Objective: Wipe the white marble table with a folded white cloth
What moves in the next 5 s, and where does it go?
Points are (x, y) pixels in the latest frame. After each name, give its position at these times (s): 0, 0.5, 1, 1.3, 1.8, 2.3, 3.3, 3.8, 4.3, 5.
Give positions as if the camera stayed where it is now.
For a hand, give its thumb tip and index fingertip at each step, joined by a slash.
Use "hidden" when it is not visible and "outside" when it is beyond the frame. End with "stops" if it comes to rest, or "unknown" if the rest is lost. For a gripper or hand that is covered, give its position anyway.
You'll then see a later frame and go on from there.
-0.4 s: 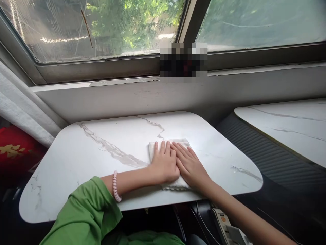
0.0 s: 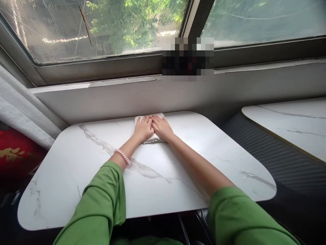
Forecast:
folded white cloth: (152, 128) (150, 127) (157, 168) (158, 181) (150, 170) (131, 129) (125, 194) (113, 150) (110, 130) (98, 174)
left hand: (152, 126)/(152, 119) (151, 124)/(151, 118) (161, 167)/(160, 150) (162, 179)/(161, 160) (151, 163)/(149, 149) (128, 122)/(129, 118) (122, 185)/(126, 166) (110, 143)/(112, 134) (105, 125)/(108, 120) (93, 165)/(98, 152)
right hand: (153, 123)/(150, 118) (152, 122)/(150, 117) (159, 162)/(154, 148) (165, 174)/(156, 155) (153, 167)/(147, 149) (130, 125)/(129, 118) (125, 192)/(122, 169) (112, 145)/(111, 135) (108, 127)/(108, 120) (94, 171)/(95, 155)

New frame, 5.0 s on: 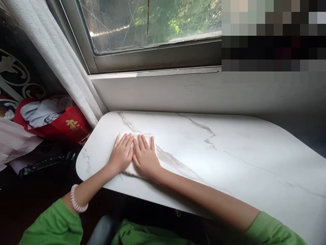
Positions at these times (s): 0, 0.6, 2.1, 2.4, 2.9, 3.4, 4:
folded white cloth: (134, 155) (125, 145) (99, 171) (101, 152) (114, 119) (113, 126) (101, 170)
left hand: (131, 147)/(135, 136) (120, 138)/(123, 130) (96, 166)/(101, 151) (99, 147)/(103, 137) (113, 115)/(115, 111) (111, 123)/(112, 117) (95, 166)/(99, 150)
right hand: (133, 152)/(133, 138) (122, 143)/(122, 131) (93, 173)/(97, 154) (96, 153)/(101, 138) (112, 117)/(113, 111) (111, 125)/(111, 117) (94, 173)/(95, 154)

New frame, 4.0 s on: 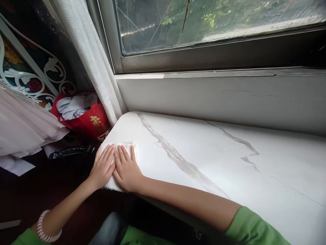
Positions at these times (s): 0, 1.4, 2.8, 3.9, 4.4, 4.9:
folded white cloth: (117, 167) (138, 171) (169, 130) (193, 164) (199, 130) (204, 147)
left hand: (112, 163)/(116, 148) (134, 165)/(138, 150) (167, 126)/(169, 119) (194, 158)/(195, 145) (197, 124)/(199, 117) (202, 141)/(204, 131)
right hand: (111, 169)/(113, 151) (136, 173)/(135, 154) (170, 129)/(169, 120) (194, 162)/(192, 145) (201, 127)/(199, 118) (205, 145)/(203, 133)

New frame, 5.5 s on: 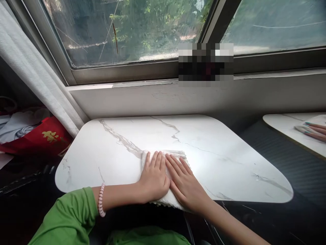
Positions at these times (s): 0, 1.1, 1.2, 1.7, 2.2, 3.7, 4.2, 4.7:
folded white cloth: (167, 178) (166, 133) (169, 140) (194, 181) (177, 135) (222, 168) (187, 123) (205, 137)
left hand: (169, 176)/(165, 157) (163, 129)/(163, 122) (168, 135)/(167, 127) (198, 179)/(193, 161) (176, 130)/(175, 123) (229, 164)/(223, 150) (187, 119)/(186, 114) (205, 130)/(201, 123)
right hand: (169, 179)/(166, 160) (165, 131)/(162, 123) (170, 138)/(166, 128) (197, 184)/(194, 162) (176, 130)/(172, 124) (228, 165)/(220, 148) (190, 121)/(185, 115) (206, 133)/(200, 126)

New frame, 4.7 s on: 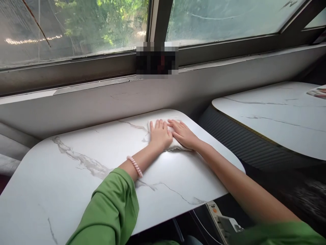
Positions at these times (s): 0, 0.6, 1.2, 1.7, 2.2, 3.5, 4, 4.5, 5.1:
folded white cloth: (171, 135) (215, 172) (177, 122) (172, 117) (203, 151) (155, 120) (157, 131) (165, 178) (135, 140)
left hand: (169, 129)/(165, 121) (225, 171)/(212, 152) (177, 118)/(174, 111) (173, 113)/(170, 107) (209, 150)/(203, 136) (153, 116)/(153, 112) (156, 129)/(154, 121) (170, 177)/(166, 159) (134, 136)/(133, 129)
right hand: (170, 131)/(165, 124) (222, 170)/(212, 152) (178, 117)/(172, 111) (174, 113)/(169, 107) (210, 150)/(203, 134) (155, 116)/(153, 110) (159, 129)/(154, 121) (171, 176)/(164, 155) (136, 137)/(134, 128)

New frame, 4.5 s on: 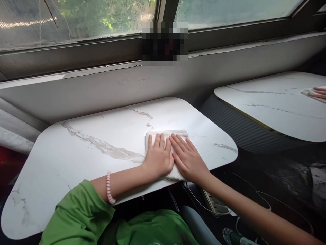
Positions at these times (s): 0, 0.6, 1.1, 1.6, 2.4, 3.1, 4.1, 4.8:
folded white cloth: (169, 154) (140, 125) (133, 116) (137, 143) (121, 156) (106, 125) (105, 192) (87, 133)
left hand: (173, 154)/(169, 139) (140, 121)/(138, 115) (132, 112)/(131, 108) (136, 138)/(134, 129) (117, 151)/(117, 141) (103, 121)/(104, 115) (94, 188)/(101, 168) (80, 126)/(86, 122)
right hand: (174, 153)/(168, 136) (142, 122)/(139, 114) (134, 113)/(132, 107) (138, 140)/(134, 129) (119, 151)/(116, 142) (105, 121)/(104, 115) (98, 194)/(95, 169) (84, 129)/(84, 121)

